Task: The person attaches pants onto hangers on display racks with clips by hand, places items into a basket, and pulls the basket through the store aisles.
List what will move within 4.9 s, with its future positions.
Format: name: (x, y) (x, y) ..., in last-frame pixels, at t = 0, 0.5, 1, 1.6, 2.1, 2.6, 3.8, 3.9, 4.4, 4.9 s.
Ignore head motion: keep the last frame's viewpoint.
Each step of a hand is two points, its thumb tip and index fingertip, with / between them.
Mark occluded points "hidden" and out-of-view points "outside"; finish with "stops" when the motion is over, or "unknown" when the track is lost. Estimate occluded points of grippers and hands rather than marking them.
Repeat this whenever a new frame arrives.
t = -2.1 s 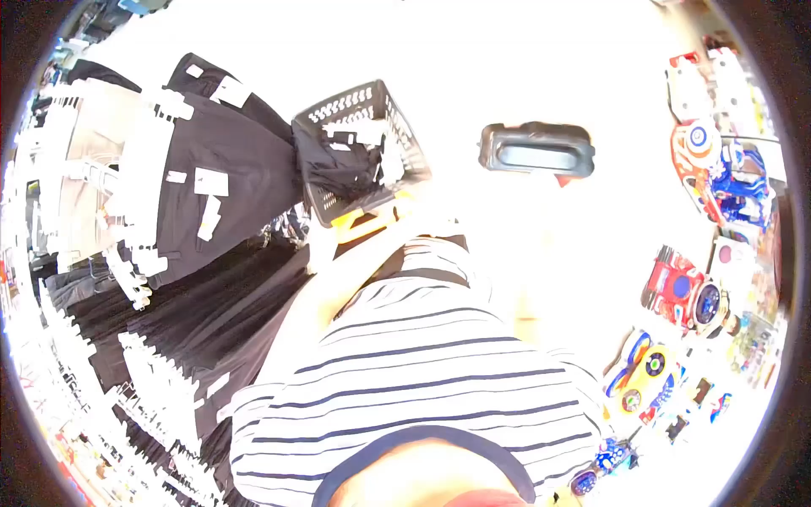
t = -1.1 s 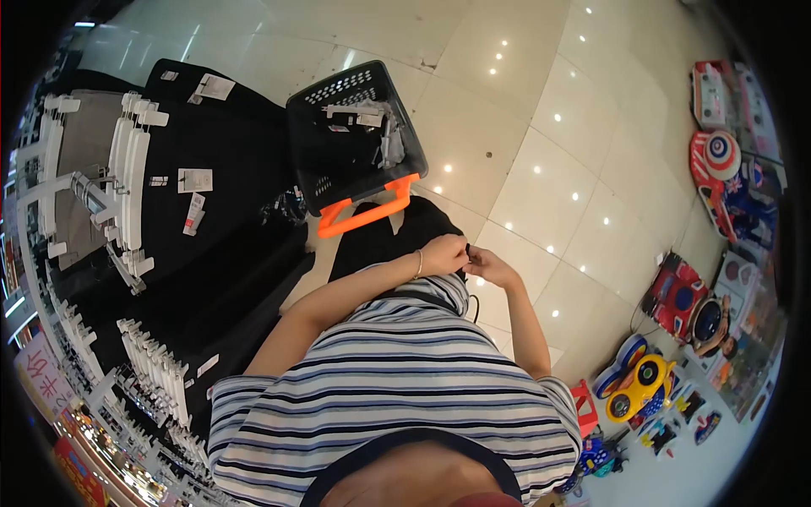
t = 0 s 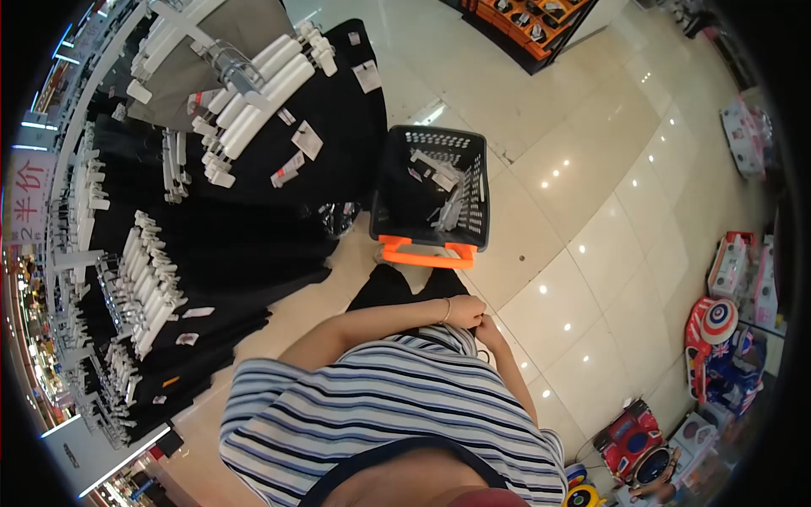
black pants on white clip hanger: (310, 133) (310, 133) (317, 151) (482, 187) (439, 194) (377, 184) hidden hidden hidden hidden
black pants on white clip hanger: hidden hidden (315, 125) (315, 125) (315, 125) (315, 125) (426, 162) (465, 156) (459, 182) (398, 196)
left hand: (478, 317)/(474, 313) (256, 202)/(227, 208) (296, 217)/(286, 202) (478, 266)/(492, 235) (442, 242)/(448, 240) (251, 185)/(230, 192) (322, 142)/(329, 137) (364, 119)/(370, 112) (419, 136)/(420, 128) (339, 197)/(332, 191)
right hand: (467, 327)/(463, 321) (394, 209)/(394, 197) (257, 153)/(267, 143) (529, 199)/(495, 167) (470, 168)/(461, 177) (366, 148)/(369, 131) (566, 179)/(581, 169) (641, 214)/(654, 205) (558, 206)/(571, 204) (432, 241)/(439, 236)

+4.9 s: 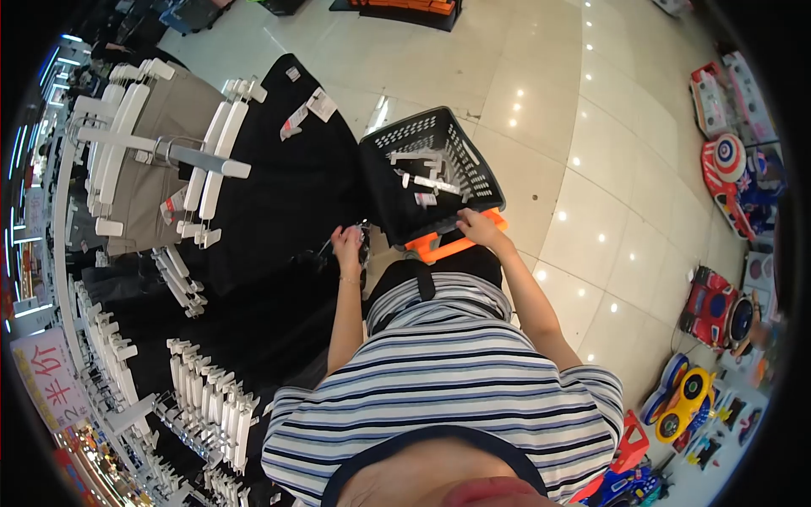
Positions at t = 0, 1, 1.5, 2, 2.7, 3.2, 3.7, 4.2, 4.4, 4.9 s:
black pants with tags: (291, 165) (275, 199) (273, 201) (277, 196) (262, 225) (282, 218) (311, 221) (299, 218) (285, 211) (342, 197)
white clip hanger: (222, 160) (222, 160) (222, 160) (225, 164) (216, 182) (235, 176) (266, 183) (263, 178) (267, 169) (263, 171)
left hand: (351, 227)/(341, 226) (231, 263)/(231, 260) (218, 271)/(222, 271) (229, 266)/(222, 269) (188, 283)/(194, 286) (208, 284)/(207, 284) (238, 298)/(228, 296) (242, 271)/(224, 284) (290, 199)/(274, 192) (350, 96)/(332, 115)
right hand: (458, 222)/(461, 215) (438, 238)/(449, 236) (318, 116)/(326, 87) (307, 105)/(317, 86) (300, 117)/(310, 109) (332, 124)/(334, 121) (359, 131)/(367, 119) (376, 139)/(388, 122) (379, 144)/(390, 128) (383, 141)/(389, 123)

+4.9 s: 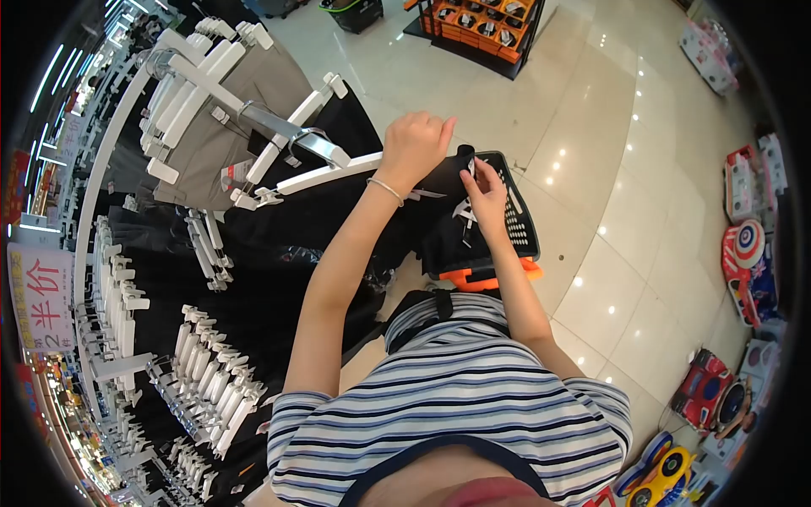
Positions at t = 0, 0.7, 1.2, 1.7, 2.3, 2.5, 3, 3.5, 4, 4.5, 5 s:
black pants with tags: (399, 215) (410, 219) (448, 230) (446, 224) (462, 225) (463, 219) (464, 225) (470, 213) (455, 230) (452, 226) (448, 224)
white clip hanger: (348, 169) (349, 162) (365, 142) stops
left hand: (455, 125)/(434, 137) (449, 105)/(433, 112) (422, 187)/(420, 186) (465, 218)/(476, 228) (457, 212)/(456, 194) (473, 227)/(471, 204) (466, 234)/(472, 217) (467, 221)/(462, 196) (444, 199)/(438, 172) (447, 196)/(445, 194) (438, 202)/(436, 196)
right hand: (463, 174)/(470, 158) (471, 195)/(471, 192) (500, 199)/(494, 197) (474, 258)/(474, 251) (479, 263)/(477, 255) (487, 251)/(486, 248) (483, 258)/(484, 247) (462, 260)/(477, 240) (505, 228)/(503, 241) (486, 243)/(491, 230) (462, 259)/(465, 245)

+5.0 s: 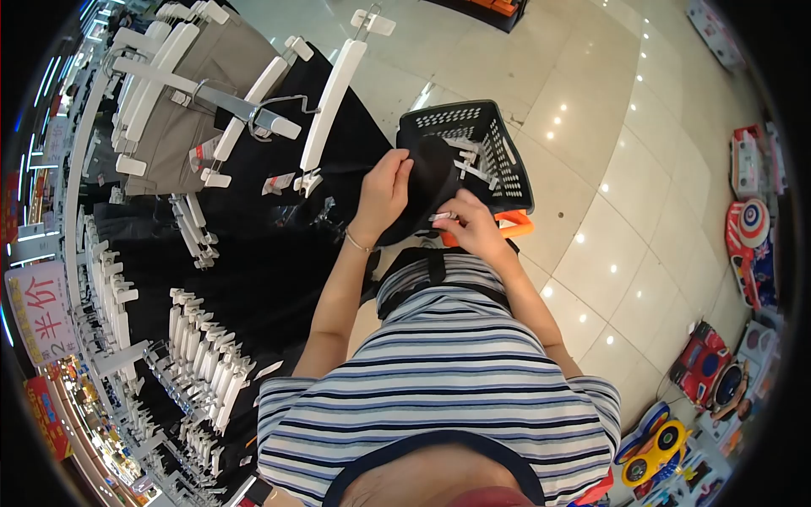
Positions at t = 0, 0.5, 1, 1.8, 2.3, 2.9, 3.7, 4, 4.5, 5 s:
black pants with tags: (422, 188) (416, 198) (384, 200) (307, 257) (306, 270) (326, 273) (297, 310) (300, 317) (338, 338) (379, 363)
white clip hanger: (331, 104) (331, 104) (331, 104) (307, 148) (310, 163) stops
left hand: (409, 164)/(406, 157) (328, 189)/(317, 181) (312, 217)/(305, 214) (265, 263)/(268, 261) (255, 285)/(259, 282) (265, 278)/(268, 276) (257, 375)/(263, 367) (249, 375)/(250, 365) (241, 355)/(240, 350) (317, 363)/(308, 351)
right hand: (440, 224)/(443, 209) (514, 184)/(512, 178) (442, 182)/(449, 153) (255, 227)/(247, 211) (260, 239)/(263, 230) (284, 260)/(260, 248) (343, 218)/(343, 189) (407, 224)/(425, 180) (480, 288)/(495, 274) (450, 369)/(450, 355)

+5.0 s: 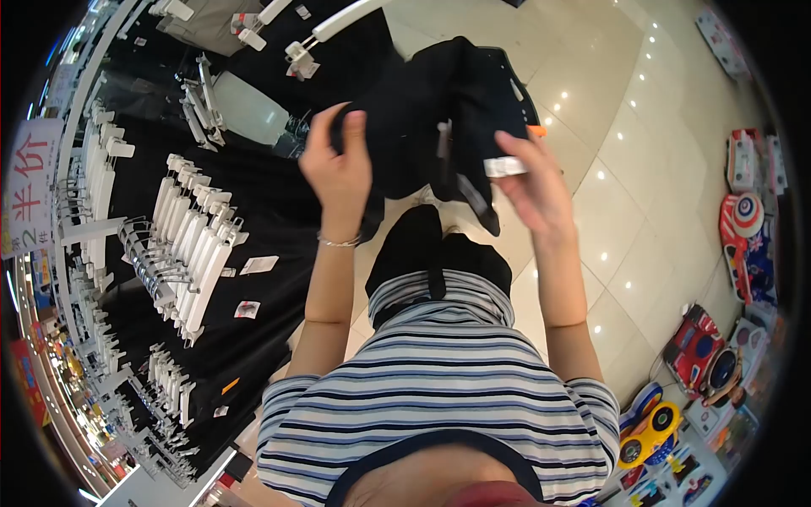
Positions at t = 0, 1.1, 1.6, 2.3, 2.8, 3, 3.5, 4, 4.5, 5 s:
black pants with tags: (431, 120) (495, 190) (443, 207) (416, 133) (405, 120) (423, 147) (433, 198) (433, 212) (399, 331) (454, 172)
left hand: (358, 112)/(346, 108) (450, 164)/(444, 138) (374, 181)/(377, 154) (289, 28)/(295, 4) (286, 56)/(295, 24) (329, 140)/(326, 108) (421, 201)/(409, 176) (365, 176)/(371, 168) (230, 200)/(238, 181) (354, 144)/(405, 93)
right hand: (508, 138)/(504, 130) (510, 229)/(530, 206) (514, 242)/(513, 209) (589, 77)/(565, 69) (568, 88)/(534, 63) (559, 140)/(550, 110) (435, 227)/(474, 188) (524, 211)/(530, 202) (600, 300)/(592, 305) (531, 152)/(530, 145)

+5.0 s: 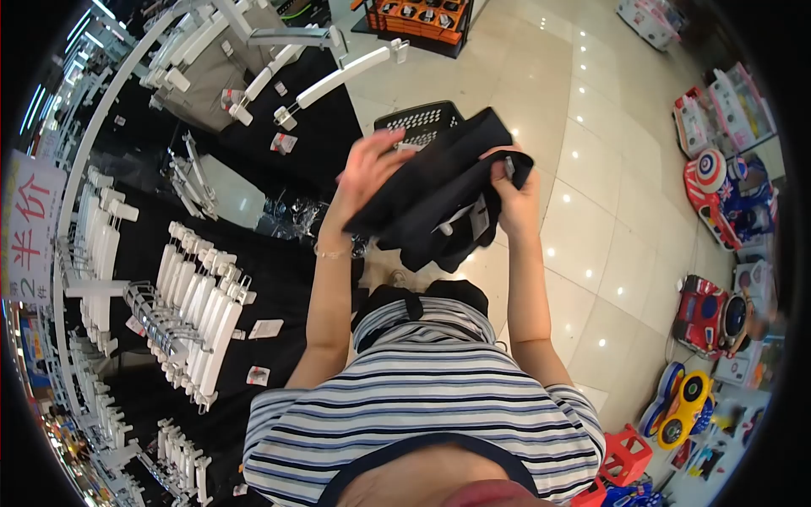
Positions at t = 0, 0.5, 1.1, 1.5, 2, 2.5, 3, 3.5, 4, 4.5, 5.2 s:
black pants with tags: (437, 190) (455, 168) (431, 170) (439, 192) (418, 217) (405, 164) (327, 124) (345, 146) (348, 126) (365, 119) (359, 112)
left hand: (363, 175)/(391, 136) (396, 155)/(385, 125) (392, 146)/(366, 137) (402, 229)/(384, 214) (381, 238)/(346, 224) (397, 198)/(363, 177) (301, 144)/(290, 138) (311, 174)/(296, 161) (301, 154)/(298, 155) (316, 146)/(307, 147) (312, 136)/(307, 139)
right hand: (491, 165)/(489, 159) (513, 165)/(520, 150) (491, 141)/(507, 116) (485, 177)/(494, 165) (465, 206)/(483, 187) (362, 200)/(372, 175) (397, 115)/(407, 90) (382, 116)/(380, 112) (381, 81)/(380, 81) (398, 74)/(395, 74) (390, 69)/(394, 62)

